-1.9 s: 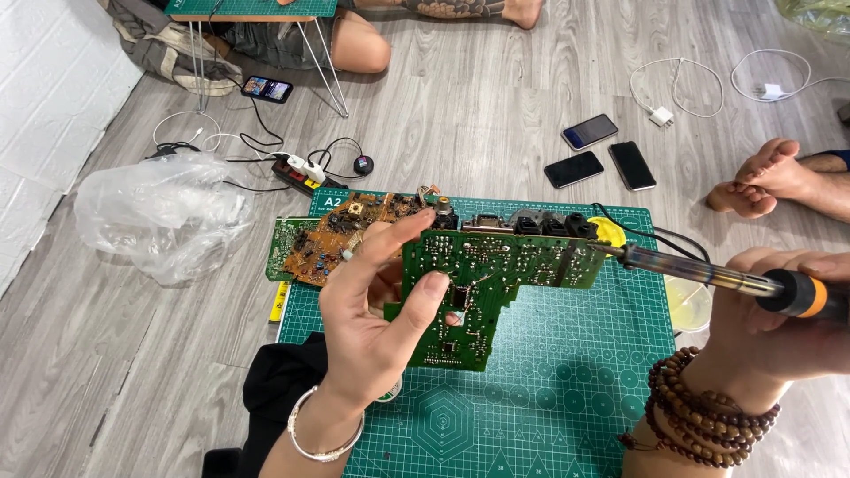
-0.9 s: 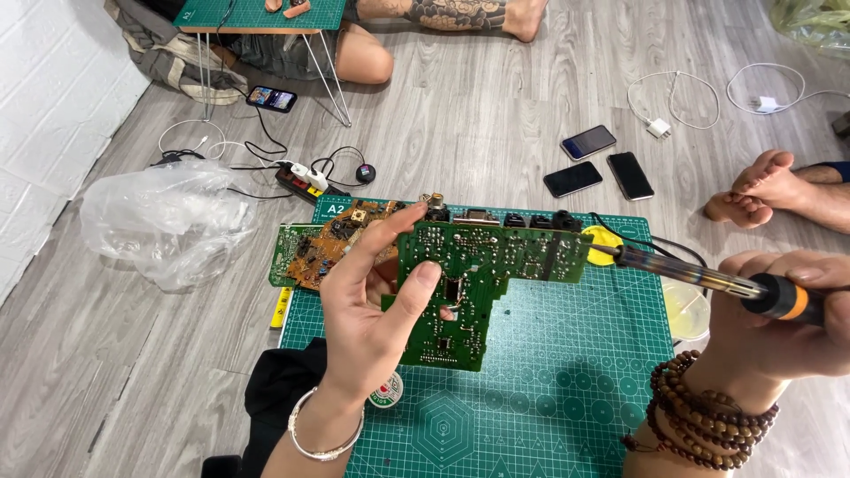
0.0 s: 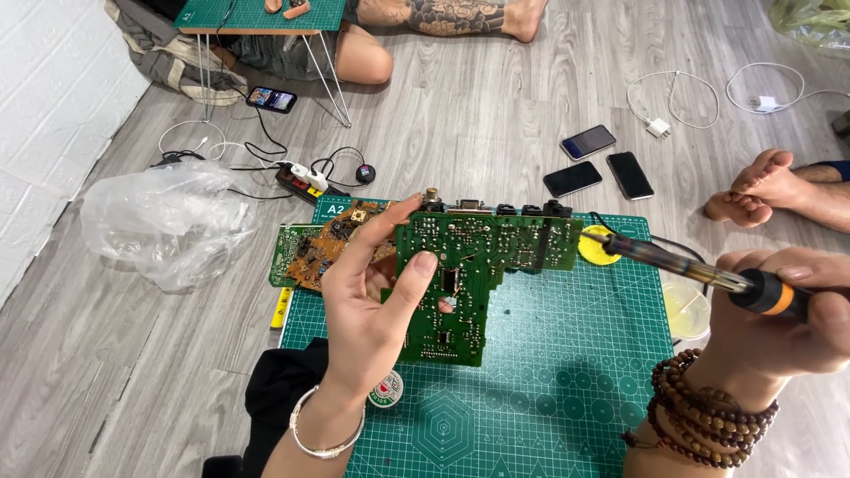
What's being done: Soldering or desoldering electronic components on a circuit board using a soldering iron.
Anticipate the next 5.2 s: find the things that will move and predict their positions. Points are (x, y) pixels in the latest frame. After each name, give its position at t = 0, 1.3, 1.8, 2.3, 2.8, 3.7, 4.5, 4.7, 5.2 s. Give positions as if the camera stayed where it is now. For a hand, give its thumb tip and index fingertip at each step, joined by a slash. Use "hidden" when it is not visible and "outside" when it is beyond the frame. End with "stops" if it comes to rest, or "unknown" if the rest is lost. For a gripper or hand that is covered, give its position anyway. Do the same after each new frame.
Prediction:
green L-shaped circuit board: (465, 270) (506, 388) (504, 380) stops
black and orange soldering iron: (737, 284) (642, 268) (655, 276) (648, 267) (642, 268) (641, 265) (651, 265) (639, 261) (639, 261)
left hand: (434, 263)/(419, 200) (504, 361)/(513, 336) (503, 360)/(499, 322) (532, 269)/(520, 191) (503, 259)/(532, 204) (507, 262)/(529, 210) (508, 240)/(527, 208) (506, 246)/(526, 209) (504, 249)/(525, 208)
right hand: (830, 297)/(795, 276) (642, 268)/(635, 254) (657, 274)/(651, 260) (651, 266)/(641, 253) (644, 264)/(640, 261) (641, 260)/(638, 255) (658, 257)/(650, 250) (640, 255)/(636, 248) (642, 253)/(640, 256)

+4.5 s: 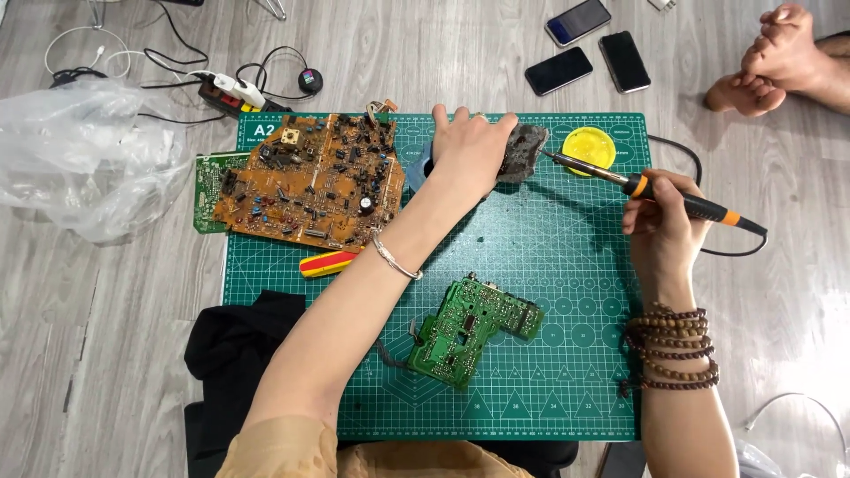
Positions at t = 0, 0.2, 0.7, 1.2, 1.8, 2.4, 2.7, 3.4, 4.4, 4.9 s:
black and orange soldering iron: (652, 191) (637, 187) (638, 187) (650, 191) (636, 189) (659, 194) (639, 191) (637, 190) (634, 198) (632, 204)
right hand: (662, 181)/(653, 172) (640, 180)/(636, 169) (642, 176)/(639, 179) (662, 179)/(655, 184) (644, 177)/(636, 176) (673, 182)/(661, 180) (650, 181)/(641, 179) (644, 179)/(637, 177) (646, 185)/(635, 180) (637, 197)/(631, 189)

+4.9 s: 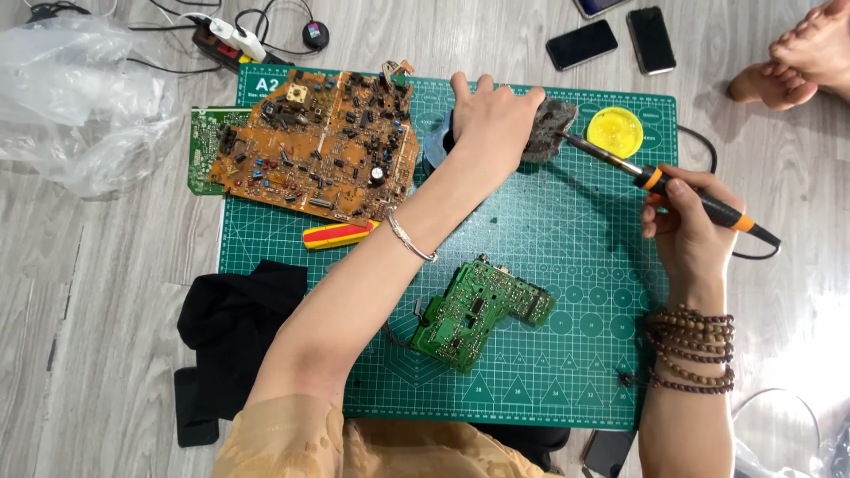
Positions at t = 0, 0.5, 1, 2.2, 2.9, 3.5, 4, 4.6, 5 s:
black and orange soldering iron: (667, 187) (677, 184) (670, 183) (665, 184) (685, 180) (696, 184) (692, 175) (669, 168) (662, 170)
left hand: (505, 135)/(526, 104) (509, 136)/(529, 104) (508, 138)/(528, 103) (508, 134)/(527, 105) (498, 146)/(526, 69) (517, 155)/(524, 96) (512, 163)/(510, 102) (518, 169)/(505, 88) (513, 168)/(518, 85)
right hand: (674, 180)/(667, 171) (702, 173)/(682, 169) (683, 184)/(676, 167) (686, 174)/(669, 170) (722, 171)/(714, 182) (738, 168)/(724, 182) (733, 173)/(715, 173) (707, 159)/(696, 169) (688, 160)/(675, 174)

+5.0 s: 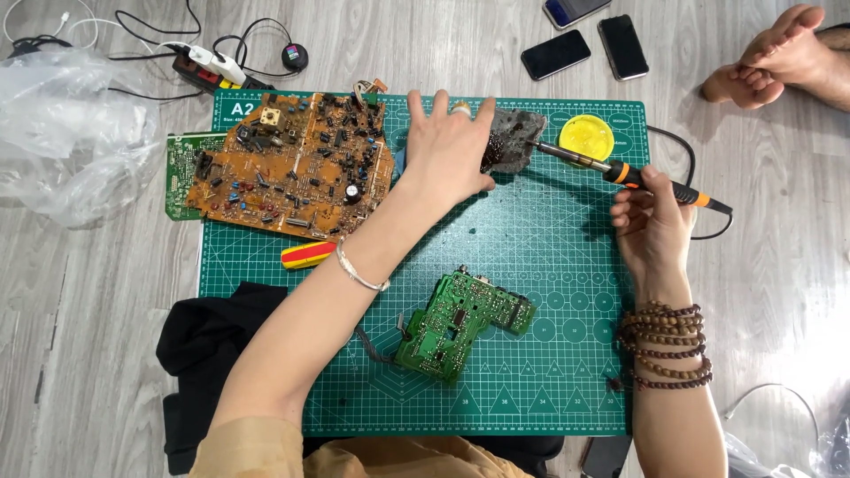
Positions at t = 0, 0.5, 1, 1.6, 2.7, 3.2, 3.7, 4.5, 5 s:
black and orange soldering iron: (631, 178) (633, 176) (651, 177) (651, 178) (641, 176) (641, 178) (634, 180) (657, 185) (660, 182)
left hand: (486, 182)/(485, 102) (484, 184)/(491, 102) (485, 181)/(488, 111) (484, 182)/(488, 110) (484, 182)/(489, 104) (483, 179)/(489, 105) (471, 161)/(484, 111) (475, 142)/(482, 115) (465, 181)/(485, 103)
right hand: (653, 167)/(644, 181) (661, 158)/(652, 175) (682, 161)/(673, 181) (679, 164)/(670, 182) (669, 168)/(664, 178) (669, 165)/(662, 182) (658, 175)/(651, 181) (690, 178)/(684, 191) (692, 172)/(672, 190)

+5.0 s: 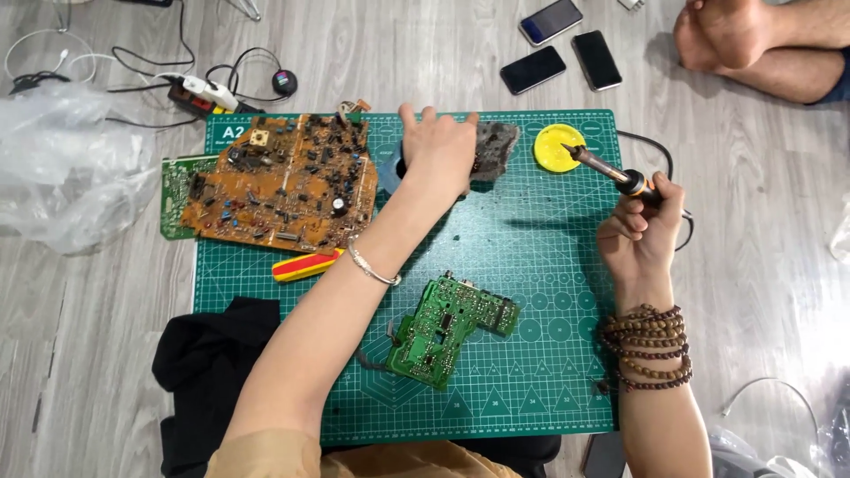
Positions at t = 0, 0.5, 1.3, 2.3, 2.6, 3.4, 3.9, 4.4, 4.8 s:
black and orange soldering iron: (634, 183) (674, 185) (655, 181) (656, 179) (635, 175) (613, 180) (634, 186) (618, 179) (621, 185)
left hand: (453, 192)/(468, 119) (463, 188)/(466, 117) (464, 187)/(466, 122) (462, 185)/(468, 121) (468, 188)/(468, 116) (467, 186)/(470, 117) (469, 188)/(469, 117) (462, 182)/(467, 122) (463, 161)/(469, 134)
right hand: (662, 172)/(645, 190) (705, 178)/(695, 190) (678, 171)/(675, 184) (685, 170)/(679, 181) (662, 165)/(653, 178) (635, 171)/(633, 175) (655, 176)/(650, 183) (640, 169)/(630, 169) (651, 175)/(634, 176)

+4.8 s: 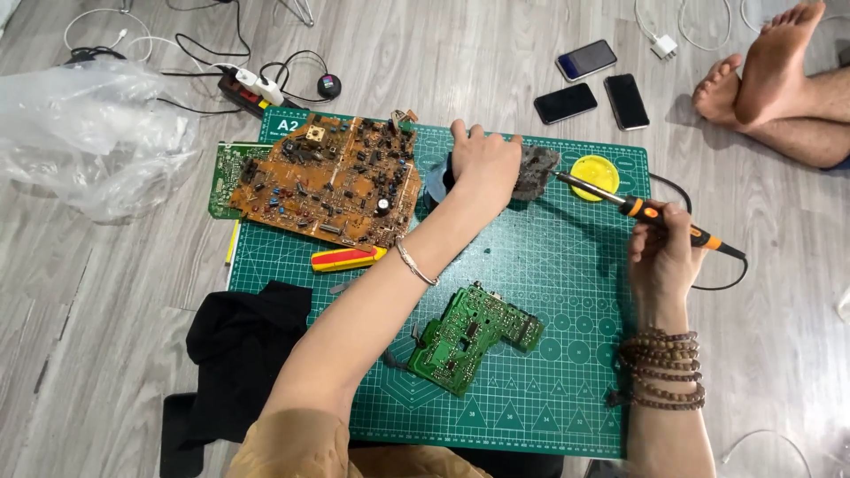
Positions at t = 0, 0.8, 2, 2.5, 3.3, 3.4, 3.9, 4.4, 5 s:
black and orange soldering iron: (645, 212) (636, 211) (644, 210) (656, 211) (657, 212) (666, 212) (639, 207) (640, 207) (656, 207)
right hand: (675, 205)/(658, 205) (660, 205)/(647, 203) (663, 202)/(653, 196) (678, 200)/(669, 211) (679, 201)/(678, 211) (690, 204)/(676, 203) (657, 204)/(648, 198) (654, 200)/(647, 201) (689, 204)/(670, 199)

